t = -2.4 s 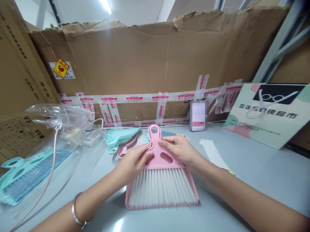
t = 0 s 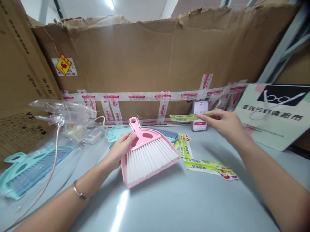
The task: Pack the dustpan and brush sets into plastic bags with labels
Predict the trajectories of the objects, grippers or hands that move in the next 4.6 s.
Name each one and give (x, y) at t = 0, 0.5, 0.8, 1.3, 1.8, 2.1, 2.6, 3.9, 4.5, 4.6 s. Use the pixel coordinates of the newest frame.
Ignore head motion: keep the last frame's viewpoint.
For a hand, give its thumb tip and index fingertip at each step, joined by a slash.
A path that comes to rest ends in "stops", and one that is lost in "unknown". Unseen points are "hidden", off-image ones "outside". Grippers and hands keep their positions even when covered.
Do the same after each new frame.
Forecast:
pink dustpan and brush set: (147, 153) (146, 148) (145, 140) (147, 140) (149, 142) (148, 139) (153, 144) (167, 130) (173, 152) (172, 154)
yellow-green paper label: (185, 118) (184, 117) (164, 146) (158, 146) (159, 146) (157, 140) (166, 146) (184, 126) (185, 151) (186, 151)
clear plastic bag: (65, 110) (65, 110) (65, 110) (65, 110) (65, 110) (65, 110) (60, 110) (108, 108) (127, 141) (128, 140)
left hand: (139, 133)/(140, 136) (136, 133)/(136, 133) (134, 133)/(135, 131) (138, 132)/(141, 138) (147, 147)/(148, 140) (145, 143)/(146, 137) (100, 117)/(93, 108) (89, 117)/(82, 93) (110, 127)/(111, 109) (112, 126)/(116, 113)
right hand: (198, 116)/(200, 117) (185, 121)/(188, 119) (154, 152)/(156, 159) (154, 150)/(156, 163) (154, 149)/(159, 160) (160, 145)/(164, 148) (160, 148)/(159, 142) (176, 133)/(173, 126) (181, 149)/(174, 142) (181, 151)/(173, 144)

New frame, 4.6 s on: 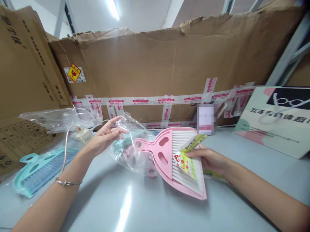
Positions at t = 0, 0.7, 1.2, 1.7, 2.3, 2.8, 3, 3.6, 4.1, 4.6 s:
pink dustpan and brush set: (175, 158) (167, 165) (165, 150) (166, 150) (164, 153) (165, 157) (161, 152) (160, 145) (163, 142) (161, 140)
yellow-green paper label: (189, 155) (180, 161) (183, 149) (175, 154) (164, 163) (166, 163) (161, 156) (160, 147) (162, 150) (167, 138)
clear plastic bag: (132, 143) (130, 147) (146, 137) (153, 134) (155, 136) (160, 144) (159, 143) (159, 136) (163, 135) (161, 140)
left hand: (117, 129)/(120, 117) (121, 125)/(143, 131) (121, 127)/(143, 132) (158, 154)/(146, 135) (151, 160)/(151, 137) (153, 156)/(152, 147) (148, 151)/(148, 143) (149, 148)/(150, 141) (149, 162)/(155, 147) (151, 152)/(149, 158)
right hand: (184, 155)/(176, 148) (177, 162)/(168, 154) (175, 152)/(169, 143) (168, 157)/(165, 148) (177, 147)/(177, 138) (172, 151)/(167, 150) (176, 154)/(166, 145) (175, 149)/(167, 145) (180, 160)/(168, 138) (174, 149)/(175, 156)

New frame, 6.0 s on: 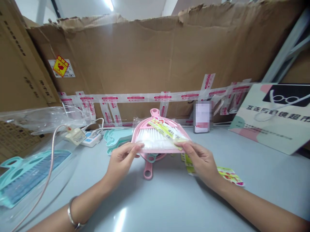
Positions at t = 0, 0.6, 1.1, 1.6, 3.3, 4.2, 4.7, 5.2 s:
pink dustpan and brush set: (158, 134) (156, 134) (157, 136) (158, 139) (255, 156) (283, 166) stops
yellow-green paper label: (166, 131) (165, 133) (160, 142) (161, 146) (262, 154) (284, 166) stops
clear plastic bag: (158, 135) (155, 135) (156, 139) (156, 141) (258, 161) (286, 172) stops
teal dustpan: (118, 138) (118, 138) (118, 138) (118, 138) (120, 137) (157, 152) (156, 179) (151, 168)
teal brush with blue bristles: hidden hidden hidden hidden (162, 140) (166, 137) (168, 136) (204, 129)
left hand: (141, 146)/(144, 146) (146, 153)/(123, 128) (139, 148)/(136, 134) (136, 150)/(136, 138) (118, 140)/(124, 141) (136, 142)/(139, 133) (144, 153)/(152, 146) (139, 146)/(146, 144)
right hand: (182, 144)/(174, 143) (182, 152)/(184, 133) (179, 147)/(180, 130) (183, 149)/(179, 132) (288, 145)/(286, 140) (178, 141)/(173, 139) (167, 152)/(163, 147) (210, 113)/(205, 121)

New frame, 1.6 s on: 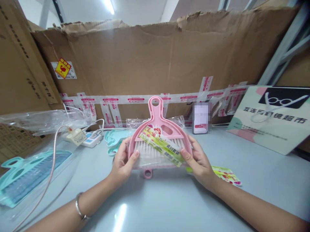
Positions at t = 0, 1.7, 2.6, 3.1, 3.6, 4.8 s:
pink dustpan and brush set: (158, 138) (251, 156) (271, 162) stops
yellow-green paper label: (161, 145) (258, 154) (272, 162) stops
clear plastic bag: (157, 140) (254, 161) (274, 168) stops
teal dustpan: (116, 139) (121, 137) (157, 151) (157, 177) (152, 167) (168, 186)
teal brush with blue bristles: hidden (162, 140) (166, 138) (168, 137) (202, 130) (163, 174)
left hand: (137, 149)/(137, 138) (119, 140)/(125, 141) (137, 142)/(140, 133) (145, 152)/(152, 146) (140, 146)/(147, 144) (154, 162)/(158, 153)
right hand: (182, 148)/(179, 132) (283, 145)/(282, 140) (177, 141)/(172, 139) (167, 152)/(163, 148) (208, 114)/(204, 122) (164, 149)/(161, 154)

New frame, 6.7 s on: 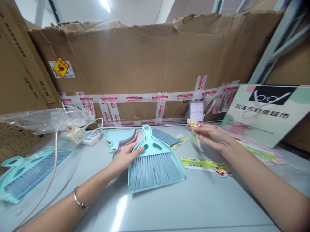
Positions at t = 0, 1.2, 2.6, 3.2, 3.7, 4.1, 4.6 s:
teal dustpan: (154, 163) (152, 148) (177, 122) (179, 128) (163, 163) (160, 159) (160, 156)
teal brush with blue bristles: (152, 157) (150, 144) (176, 120) (177, 125) (160, 159) (157, 156) (158, 153)
yellow-green paper label: (195, 132) (153, 143) hidden (195, 120) (170, 157) (165, 155) (166, 152)
clear plastic bag: (46, 121) (46, 121) (142, 135) (143, 137) (130, 130) (142, 132) (151, 135)
left hand: (145, 147)/(146, 143) (143, 145)/(140, 136) (132, 151)/(137, 150) (133, 144)/(134, 146) (119, 134)/(120, 137) (133, 145)/(139, 144) (145, 155)/(152, 153)
right hand: (193, 129)/(192, 124) (177, 127)/(188, 114) (182, 124)/(183, 114) (183, 128)/(182, 119) (167, 154)/(160, 148) (162, 153)/(158, 144) (161, 152)/(158, 146)

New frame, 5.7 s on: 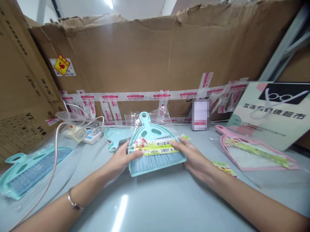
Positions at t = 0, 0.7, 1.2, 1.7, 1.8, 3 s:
teal dustpan: (155, 147) (150, 140) (153, 131) (152, 130) (153, 130) (150, 132)
teal brush with blue bristles: (154, 144) (150, 139) (153, 129) (151, 128) (152, 128) (150, 130)
yellow-green paper label: (155, 147) (150, 140) (156, 133) (153, 133) (154, 133) (150, 143)
clear plastic bag: (152, 134) (150, 139) (154, 140) (153, 137) (154, 137) (151, 135)
left hand: (144, 151)/(143, 142) (139, 150)/(142, 140) (141, 163)/(135, 126) (139, 149)/(137, 138) (139, 151)/(137, 139) (132, 146)/(129, 147)

